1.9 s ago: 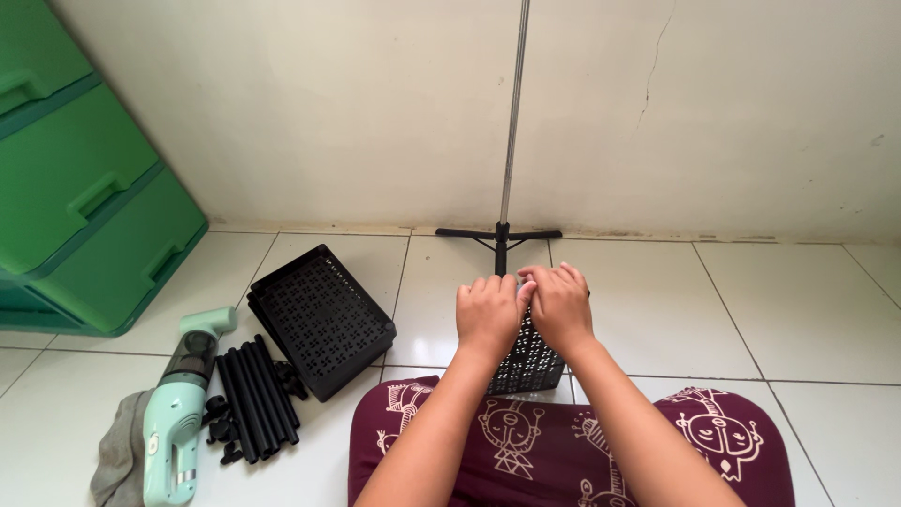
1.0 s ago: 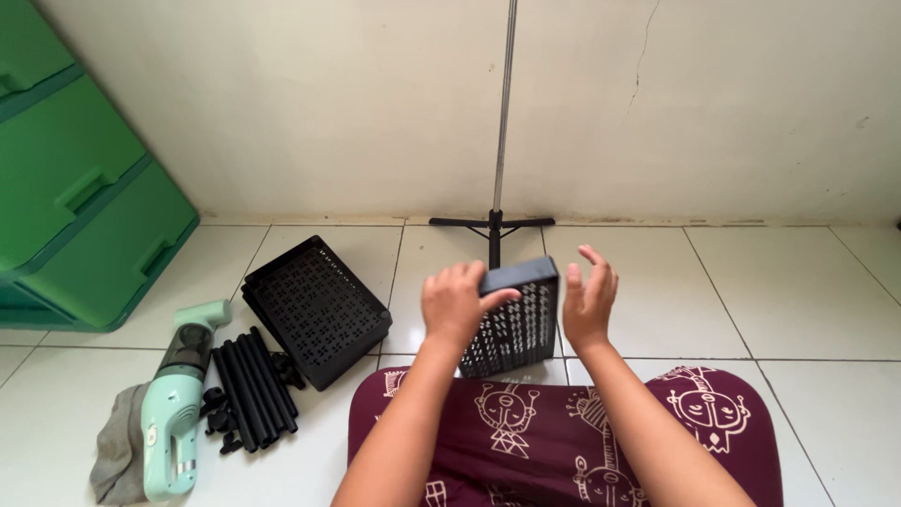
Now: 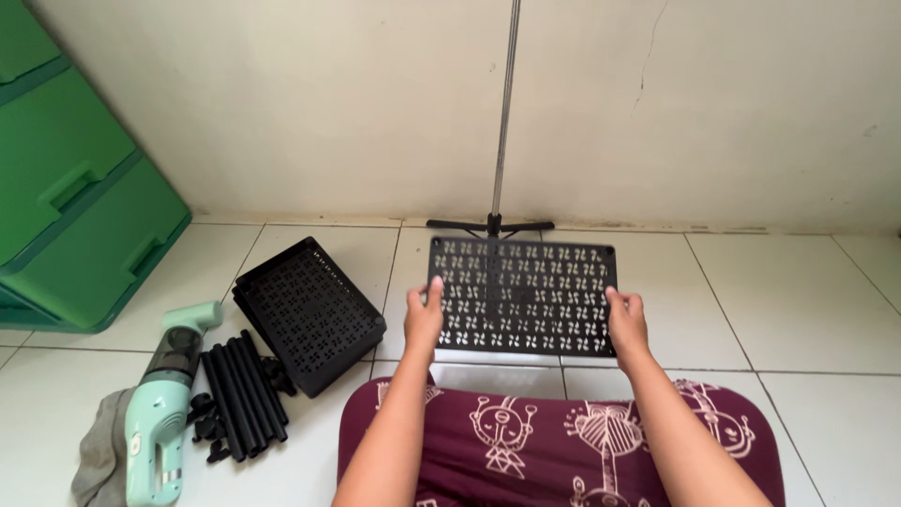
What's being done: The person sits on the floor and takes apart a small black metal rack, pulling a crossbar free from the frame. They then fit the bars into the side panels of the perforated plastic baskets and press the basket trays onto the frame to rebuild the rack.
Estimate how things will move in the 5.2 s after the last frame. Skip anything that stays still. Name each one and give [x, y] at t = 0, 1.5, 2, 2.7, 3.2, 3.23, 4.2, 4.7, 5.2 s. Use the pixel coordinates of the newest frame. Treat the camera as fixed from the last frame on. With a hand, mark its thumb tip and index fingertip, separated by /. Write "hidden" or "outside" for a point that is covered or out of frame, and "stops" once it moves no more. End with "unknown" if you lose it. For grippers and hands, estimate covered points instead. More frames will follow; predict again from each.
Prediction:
black perforated plastic tray: [522, 297] [509, 334] [505, 327] [503, 322] [510, 318] stops
stack of black perforated trays: [308, 314] [308, 314] [308, 314] [308, 314] [308, 314] [308, 314] [341, 282] [340, 263] [342, 266]
left hand: [440, 273]/[427, 281] [457, 339]/[426, 329] [452, 339]/[419, 327] [405, 328]/[394, 319] [305, 372]/[277, 391] [306, 374]/[278, 392] [312, 334]/[317, 343] [322, 314]/[327, 326] [308, 312]/[324, 332]
right hand: [607, 276]/[609, 287] [562, 351]/[582, 326] [549, 352]/[584, 320] [525, 344]/[545, 300] [385, 333]/[397, 308] [381, 331]/[395, 309] [387, 307]/[402, 302] [388, 272]/[398, 264] [383, 291]/[398, 279]

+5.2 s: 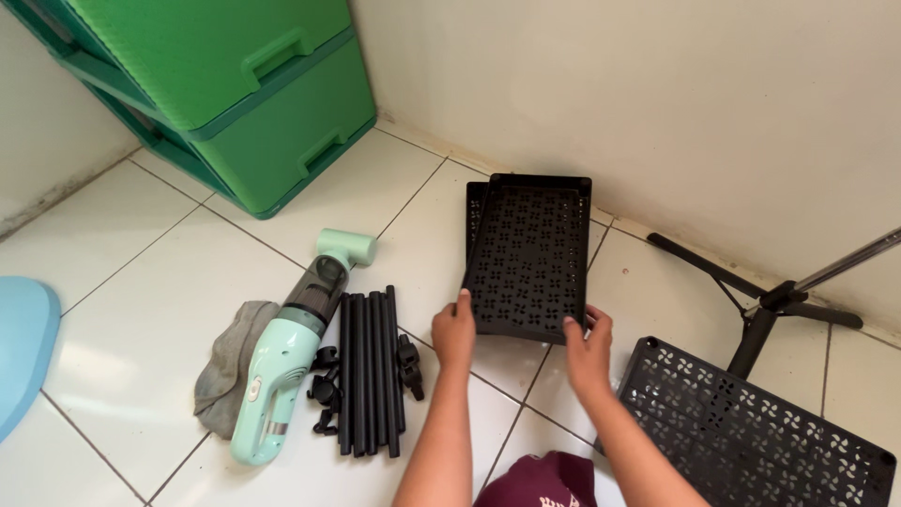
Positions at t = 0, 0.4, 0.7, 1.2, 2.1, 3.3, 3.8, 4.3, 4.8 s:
stack of black perforated trays: [528, 256] [521, 221] [517, 243] stops
black caster wheel: [412, 377] [412, 377] [412, 377] [414, 378] [417, 380] [604, 429] [611, 436] [619, 446] [613, 447]
left hand: [464, 291]/[471, 319] [455, 266]/[464, 300] [462, 277]/[469, 308] [422, 316]/[416, 305] [429, 380]/[407, 364] [595, 442]/[582, 404] [596, 448]/[589, 406] [598, 460]/[600, 422] [601, 437]/[593, 428]
right hand: [567, 311]/[589, 300] [559, 287]/[582, 268] [565, 296]/[575, 290] [496, 313]/[548, 282] [444, 398]/[452, 361] [598, 465]/[622, 411] [597, 463]/[620, 410] [594, 460]/[619, 411] [580, 460]/[606, 430]

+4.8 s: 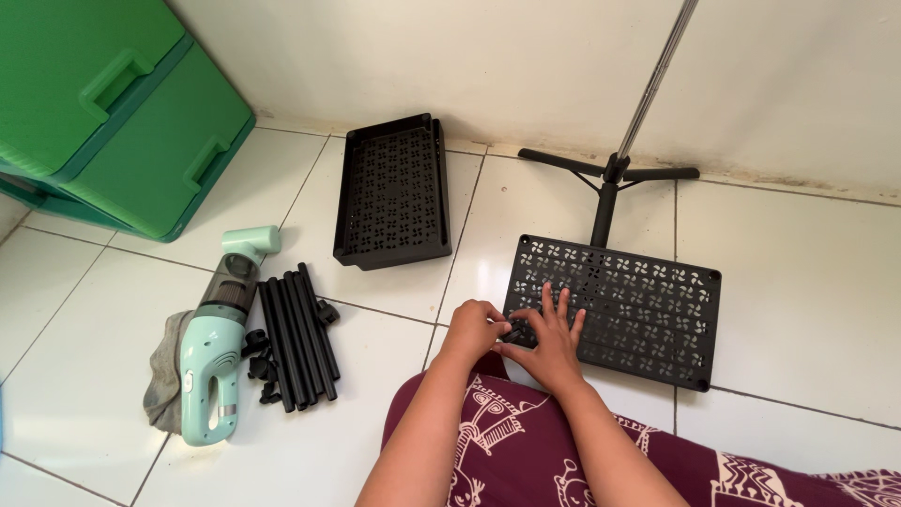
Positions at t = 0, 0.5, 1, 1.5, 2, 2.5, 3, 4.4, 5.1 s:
black perforated plastic tray: [614, 311] [614, 311] [614, 311] [614, 311] [617, 305] [652, 295] [703, 325] [722, 328] [718, 341]
black caster wheel: [507, 328] [517, 331] [518, 328] [519, 328] [534, 312] [681, 298] [769, 379] [670, 291] [668, 320]
left hand: [508, 328]/[501, 324] [507, 327]/[502, 327] [506, 327]/[499, 326] [509, 323]/[499, 324] [514, 283]/[519, 312] [622, 256]/[638, 269] [704, 275]/[705, 307] [690, 358]/[652, 265] [672, 348]/[647, 257]
right hand: [494, 351]/[513, 322] [498, 342]/[512, 320] [498, 341]/[513, 318] [498, 338]/[513, 317] [524, 317]/[535, 294] [679, 323]/[680, 274] [746, 375]/[773, 326] [689, 299]/[679, 262] [669, 360]/[684, 272]

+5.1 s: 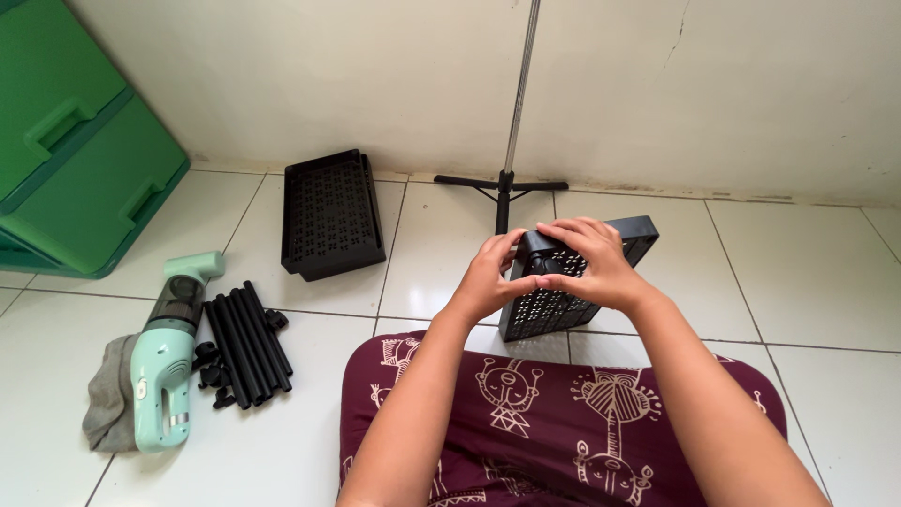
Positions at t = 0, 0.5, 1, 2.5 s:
black perforated plastic tray: [574, 279] [573, 278] [541, 287] [536, 290]
black caster wheel: [538, 263] [540, 262] [501, 256] [493, 261]
left hand: [543, 282]/[522, 228] [540, 278]/[522, 225] [491, 272]/[486, 221] [483, 275]/[475, 227]
right hand: [540, 286]/[541, 229] [540, 281]/[542, 227] [498, 282]/[506, 220] [484, 285]/[494, 227]

